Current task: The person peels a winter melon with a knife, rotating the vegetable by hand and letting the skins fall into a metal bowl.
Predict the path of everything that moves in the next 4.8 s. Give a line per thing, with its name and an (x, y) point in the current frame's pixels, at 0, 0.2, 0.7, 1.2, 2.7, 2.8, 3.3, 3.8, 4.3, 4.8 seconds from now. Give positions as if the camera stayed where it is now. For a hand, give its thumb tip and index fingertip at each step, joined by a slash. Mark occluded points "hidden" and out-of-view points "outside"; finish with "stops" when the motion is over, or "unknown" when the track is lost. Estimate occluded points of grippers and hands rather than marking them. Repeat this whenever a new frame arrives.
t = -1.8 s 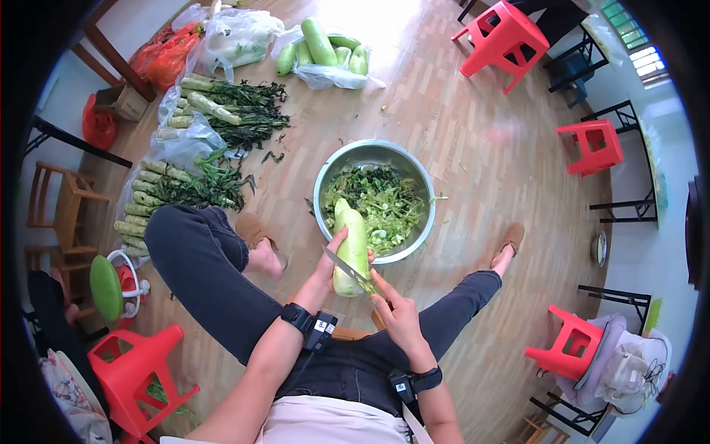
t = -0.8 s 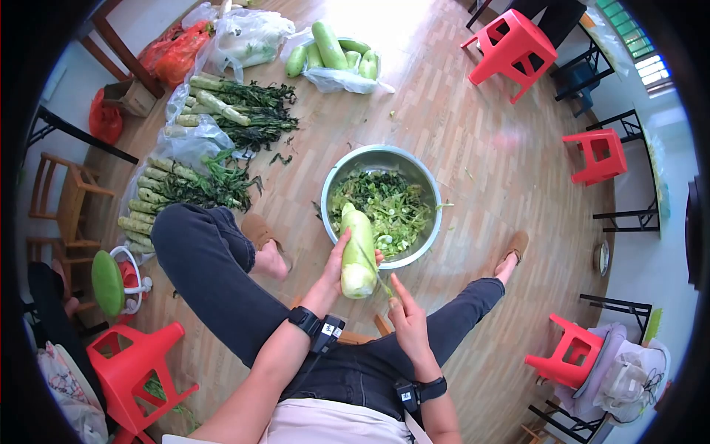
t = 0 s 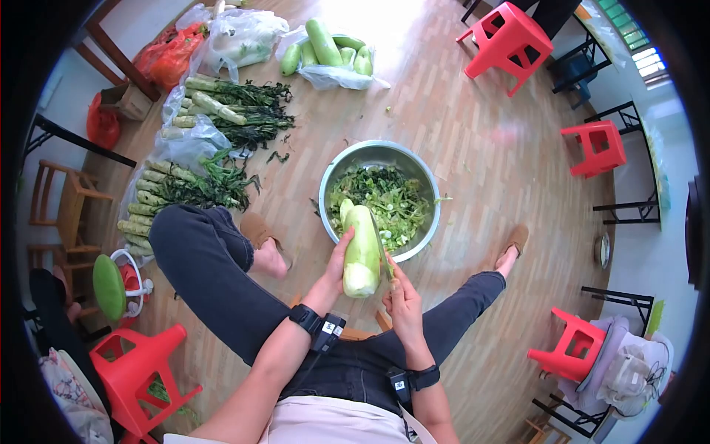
kitchen knife: (383, 252) (368, 278) (355, 279) (378, 258) (359, 271) (359, 267) (383, 254) (360, 279) (359, 262) (364, 277)
right hand: (389, 282)/(388, 263) (386, 305)/(388, 281) (372, 307)/(379, 281) (382, 281)/(387, 260) (374, 300)/(378, 276) (373, 296)/(377, 273) (386, 278)/(390, 257) (376, 306)/(384, 281) (376, 292)/(382, 269) (380, 305)/(384, 280)

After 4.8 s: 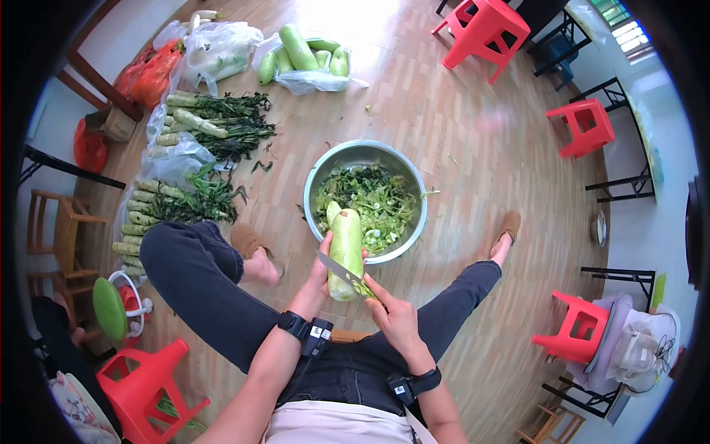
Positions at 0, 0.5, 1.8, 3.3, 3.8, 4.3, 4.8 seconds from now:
kitchen knife: (348, 277) (349, 258) (369, 259) (335, 276) (346, 282) (337, 288) (335, 275)
left hand: (328, 233)/(358, 239) (331, 236)/(359, 240) (332, 234)/(354, 240) (338, 239)/(353, 244) (340, 235)/(361, 245) (347, 238)/(365, 249) (340, 236)/(359, 248)
right hand: (366, 304)/(368, 279) (362, 283)/(367, 261) (380, 272)/(378, 253) (357, 299)/(357, 273) (371, 306)/(367, 282) (362, 311)/(360, 284) (356, 299)/(357, 274)

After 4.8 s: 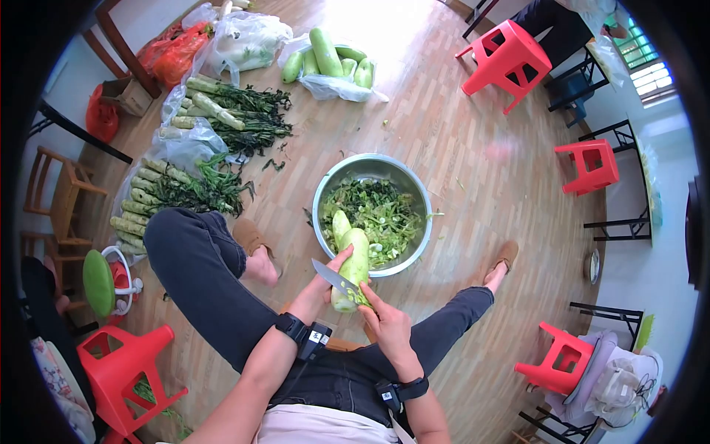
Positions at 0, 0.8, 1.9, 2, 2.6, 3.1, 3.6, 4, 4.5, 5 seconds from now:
kitchen knife: (343, 284) (389, 269) (345, 289) (344, 288) (372, 259) (348, 280) (370, 259) (354, 282) (350, 267) (379, 264)
left hand: (350, 246)/(366, 261) (344, 244)/(363, 252) (344, 246)/(364, 259) (340, 243)/(363, 256) (335, 242)/(359, 251) stops
right hand: (360, 311)/(364, 286) (390, 289)/(381, 277) (364, 314)/(365, 289) (363, 310)/(364, 286) (374, 284)/(372, 269) (366, 306)/(367, 283) (378, 278)/(372, 266) (371, 311)/(374, 289) (365, 295)/(370, 275) (380, 286)/(376, 274)

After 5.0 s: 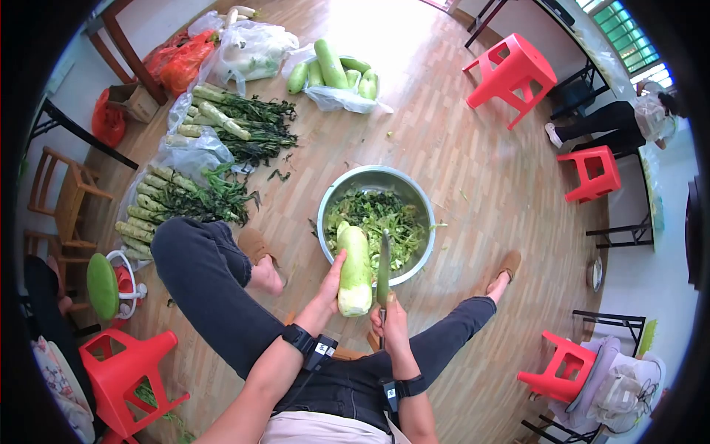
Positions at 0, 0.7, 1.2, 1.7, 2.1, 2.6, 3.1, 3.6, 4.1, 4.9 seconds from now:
kitchen knife: (384, 275) (356, 288) (372, 291) (356, 295) (351, 279) (359, 301) (352, 282) (366, 296) (355, 293) (362, 299)
right hand: (384, 297)/(380, 285) (370, 316)/(377, 293) (385, 319)/(387, 298) (370, 322)/(377, 298) (368, 306)/(374, 284) (375, 327)/(379, 305) (366, 311)/(373, 289) (379, 322)/(381, 302) (369, 321)/(376, 299) (378, 325)/(380, 306)

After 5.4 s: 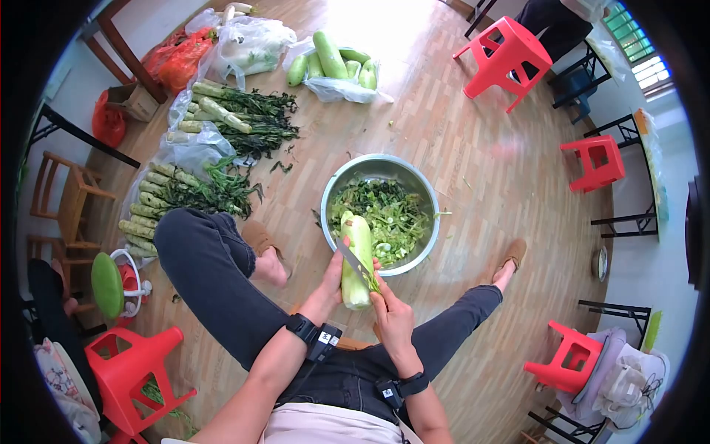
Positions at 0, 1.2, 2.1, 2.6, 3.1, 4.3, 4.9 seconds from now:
kitchen knife: (359, 268) (356, 270) (359, 277) (352, 269) (358, 257) (353, 265) (388, 267)
left hand: (343, 238)/(370, 252) (338, 236)/(364, 243) (333, 230)/(361, 237) (335, 235)/(363, 243) (329, 231)/(355, 236) (336, 235)/(365, 244) (339, 235)/(370, 245)
right hand: (375, 296)/(378, 277) (369, 298)/(375, 277) (376, 307)/(379, 283) (368, 297)/(373, 275) (372, 285)/(372, 272) (371, 293)/(375, 271) (393, 289)/(394, 270)

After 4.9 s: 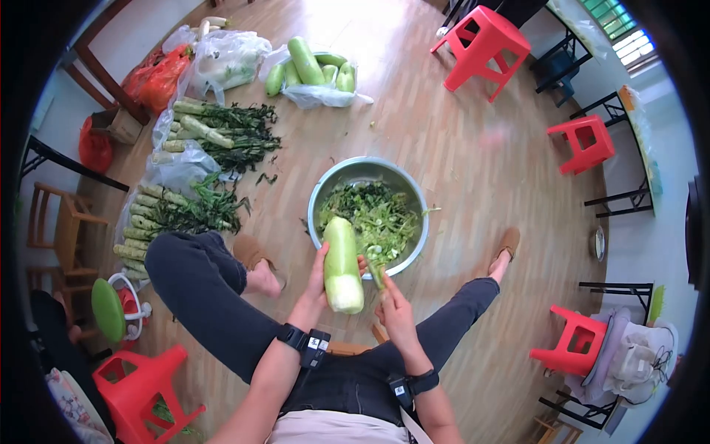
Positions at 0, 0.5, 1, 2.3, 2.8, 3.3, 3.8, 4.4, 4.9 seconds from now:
kitchen knife: (375, 271) (346, 288) (345, 278) (343, 279) (355, 288) (344, 278) (367, 283) (353, 274) (347, 293)
right hand: (381, 293)/(382, 273) (367, 312)/(369, 288) (363, 304)/(363, 283) (360, 307)/(364, 284) (371, 313)/(371, 292) (363, 307)/(366, 285) (371, 299)/(370, 281) (363, 296)/(366, 275) (369, 318)/(371, 293)

